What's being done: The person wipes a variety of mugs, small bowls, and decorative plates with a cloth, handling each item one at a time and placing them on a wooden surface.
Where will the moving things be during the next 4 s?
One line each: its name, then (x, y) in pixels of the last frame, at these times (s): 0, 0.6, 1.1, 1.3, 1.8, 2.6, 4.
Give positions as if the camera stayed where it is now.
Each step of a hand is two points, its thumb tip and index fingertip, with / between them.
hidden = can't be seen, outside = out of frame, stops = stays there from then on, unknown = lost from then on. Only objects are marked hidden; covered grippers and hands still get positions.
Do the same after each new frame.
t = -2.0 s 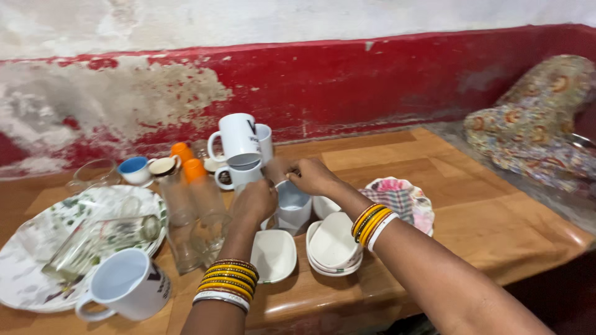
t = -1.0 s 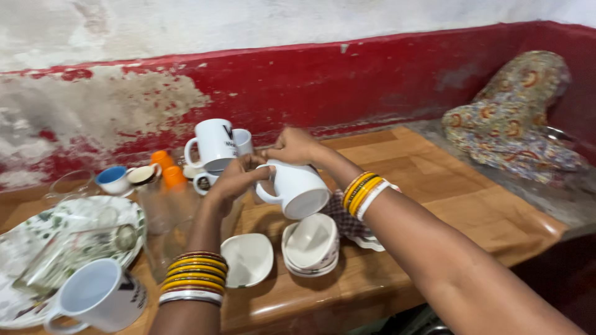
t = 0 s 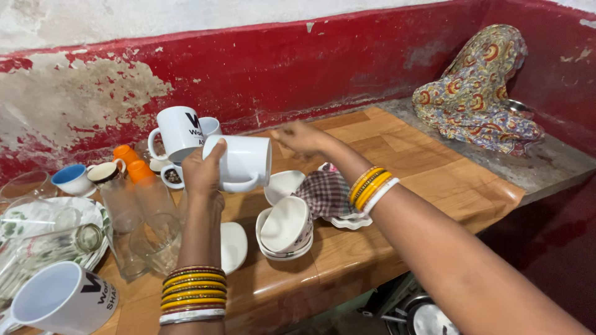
white mug with black lettering: (238, 161) (246, 167) (208, 172) (169, 162) (146, 151) (206, 175) (192, 160)
checkered cloth: (326, 194) (319, 157) (235, 187) (182, 171) (93, 202) (217, 198) (158, 212)
left hand: (222, 142)/(223, 142) (232, 147)/(223, 152) (182, 136)/(191, 140) (121, 166)/(135, 157) (109, 159)/(127, 135) (181, 149)/(184, 153) (162, 152)/(169, 142)
right hand: (271, 134)/(277, 136) (313, 133)/(317, 130) (215, 129)/(206, 133) (217, 99)/(208, 100) (194, 142)/(183, 112) (233, 123)/(229, 113) (234, 140)/(217, 139)

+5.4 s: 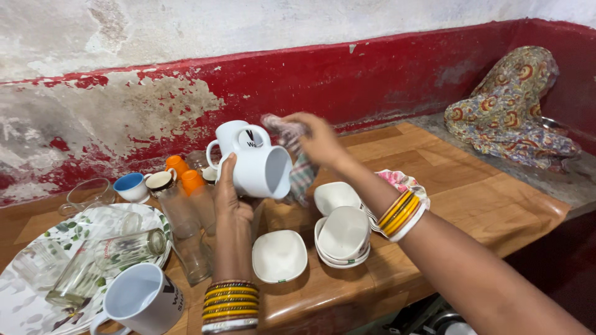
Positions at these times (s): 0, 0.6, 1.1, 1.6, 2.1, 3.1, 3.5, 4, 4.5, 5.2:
white mug with black lettering: (261, 171) (271, 187) (274, 189) (249, 177) (258, 165) (256, 184) (262, 182) (262, 171) (253, 181) (257, 179)
checkered cloth: (297, 158) (309, 197) (310, 202) (290, 171) (295, 191) (295, 188) (293, 202) (290, 165) (294, 194) (301, 183)
left hand: (231, 155)/(236, 157) (224, 156)/(256, 154) (232, 159)/(258, 153) (196, 167)/(221, 153) (218, 168)/(236, 162) (224, 180)/(222, 170) (223, 182)/(226, 174) (246, 152)/(263, 157) (232, 168)/(245, 165) (234, 167)/(252, 164)
right hand: (301, 137)/(281, 118) (279, 158)/(247, 154) (279, 160)/(249, 160) (284, 139)/(270, 125) (276, 149)/(256, 131) (277, 147)/(268, 136) (278, 153)/(269, 147) (261, 161)/(269, 136) (276, 160)/(263, 148) (290, 145)/(276, 133)

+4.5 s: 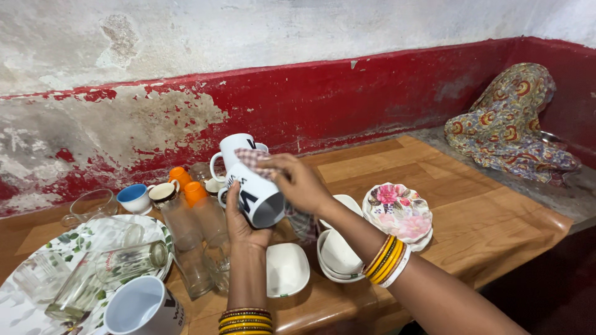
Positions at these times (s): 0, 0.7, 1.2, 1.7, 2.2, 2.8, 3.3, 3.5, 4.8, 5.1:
white mug with black lettering: (255, 195) (259, 194) (252, 190) (260, 181) (264, 180) (240, 184) (249, 199) (246, 193) (244, 184) (232, 186)
checkered cloth: (296, 209) (303, 198) (306, 219) (318, 188) (301, 210) (289, 214) (295, 217) (294, 210) (306, 182) (283, 248)
left hand: (235, 182)/(248, 179) (237, 181)/(255, 178) (258, 183)/(233, 174) (281, 197)/(233, 158) (283, 201)/(244, 153) (214, 173)/(232, 163) (222, 170)/(240, 164) (210, 183)/(238, 171) (231, 165)/(240, 163) (200, 172)/(221, 166)
right hand: (279, 174)/(266, 163) (293, 160)/(279, 148) (284, 183)/(273, 165) (313, 149)/(296, 128) (276, 167)/(253, 153) (279, 151)/(272, 155) (255, 183)/(245, 169) (274, 164)/(269, 153) (259, 201)/(248, 191) (286, 199)/(257, 197)

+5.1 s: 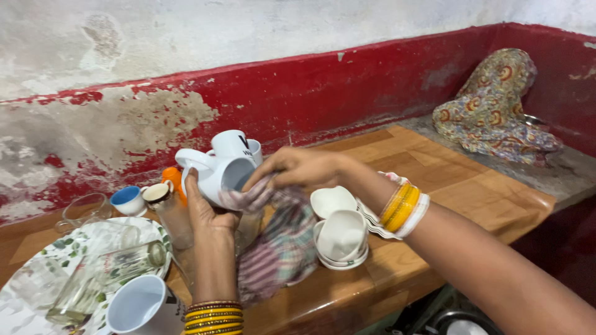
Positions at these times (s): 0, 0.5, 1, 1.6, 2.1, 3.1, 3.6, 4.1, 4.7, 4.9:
white mug with black lettering: (223, 181) (247, 176) (242, 187) (238, 199) (227, 187) (245, 182) (232, 181) (245, 184) (236, 180) (234, 187)
checkered cloth: (277, 237) (274, 211) (289, 223) (290, 204) (288, 181) (296, 199) (296, 193) (300, 192) (305, 191) (297, 179)
left hand: (190, 168)/(211, 161) (211, 162)/(231, 157) (218, 182)/(215, 171) (204, 175)/(206, 159) (199, 193)/(200, 180) (205, 164)/(242, 150) (191, 174)/(222, 160) (226, 171)/(238, 169) (261, 171)/(213, 158) (239, 165)/(214, 160)
right hand: (278, 189)/(249, 188) (270, 164)/(247, 135) (251, 183)/(236, 164) (254, 158)/(243, 155) (241, 177)/(222, 167) (260, 153)/(252, 142) (273, 146)/(271, 143) (267, 142)/(270, 145) (272, 135)/(271, 129) (246, 159)/(246, 141)

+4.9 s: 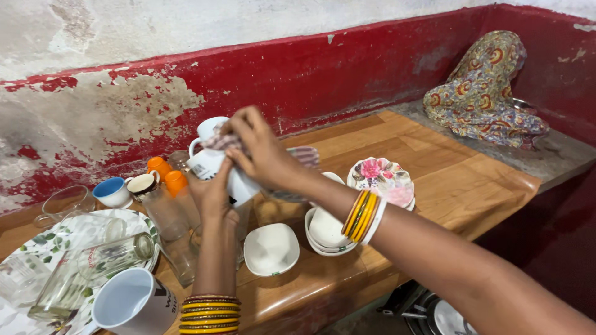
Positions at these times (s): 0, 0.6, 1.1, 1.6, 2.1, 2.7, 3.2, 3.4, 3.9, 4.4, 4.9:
white mug with black lettering: (223, 177) (231, 190) (220, 174) (205, 174) (218, 164) (282, 145) (298, 133) (300, 128) (294, 129) stops
checkered cloth: (289, 167) (273, 191) (267, 198) (263, 206) (287, 226) stops
left hand: (229, 154)/(202, 149) (204, 163)/(222, 158) (193, 166)/(215, 155) (168, 182)/(197, 162) (178, 161)/(204, 154) (279, 128)/(253, 123) (301, 130)/(270, 113) (298, 132)/(283, 133) (279, 125)/(285, 130) (277, 122)/(284, 125) (203, 132)/(209, 136)
right hand: (235, 147)/(235, 129) (234, 142)/(233, 154) (242, 155)/(247, 139) (247, 177)/(232, 165) (261, 138)/(256, 145) (293, 114)/(284, 121) (298, 122)/(296, 119) (296, 128)/(303, 115) (289, 137)/(300, 123) (290, 137)/(296, 118) (220, 144)/(232, 124)

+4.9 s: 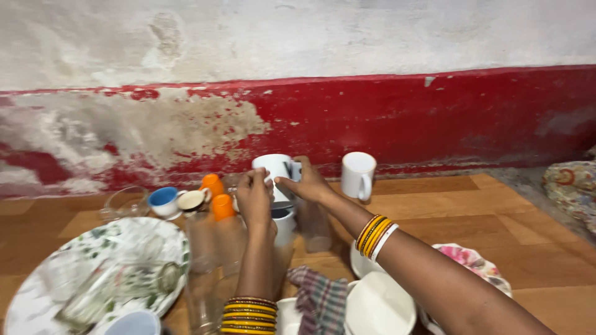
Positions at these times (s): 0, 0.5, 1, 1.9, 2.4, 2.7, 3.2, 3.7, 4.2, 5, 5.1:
white mug with black W logo: (275, 177) (270, 181) (246, 215) (261, 230) (262, 214) (259, 204) (286, 212) (271, 230) (252, 220) (248, 221) (246, 219)
checkered cloth: (318, 300) (318, 300) (318, 300) (261, 193) (277, 209) (270, 181) (295, 270) (277, 171) (289, 259) (245, 176) (245, 172)
left hand: (260, 169)/(266, 173) (229, 192)/(229, 188) (246, 190)/(257, 188) (259, 193)/(266, 191) (240, 208)/(253, 186) (239, 211)/(249, 191) (259, 207)/(268, 202) (241, 199)/(269, 187) (237, 203)/(259, 193) (233, 195)/(248, 187) (234, 195)/(250, 187)
right hand: (277, 181)/(297, 159) (270, 190)/(304, 156) (274, 214)/(281, 188) (273, 207)/(269, 182) (289, 216)/(286, 199) (283, 211)/(277, 189) (322, 200)/(307, 199) (296, 190)/(295, 178) (273, 231)/(271, 218) (278, 206)/(259, 184) (286, 204)/(266, 181)

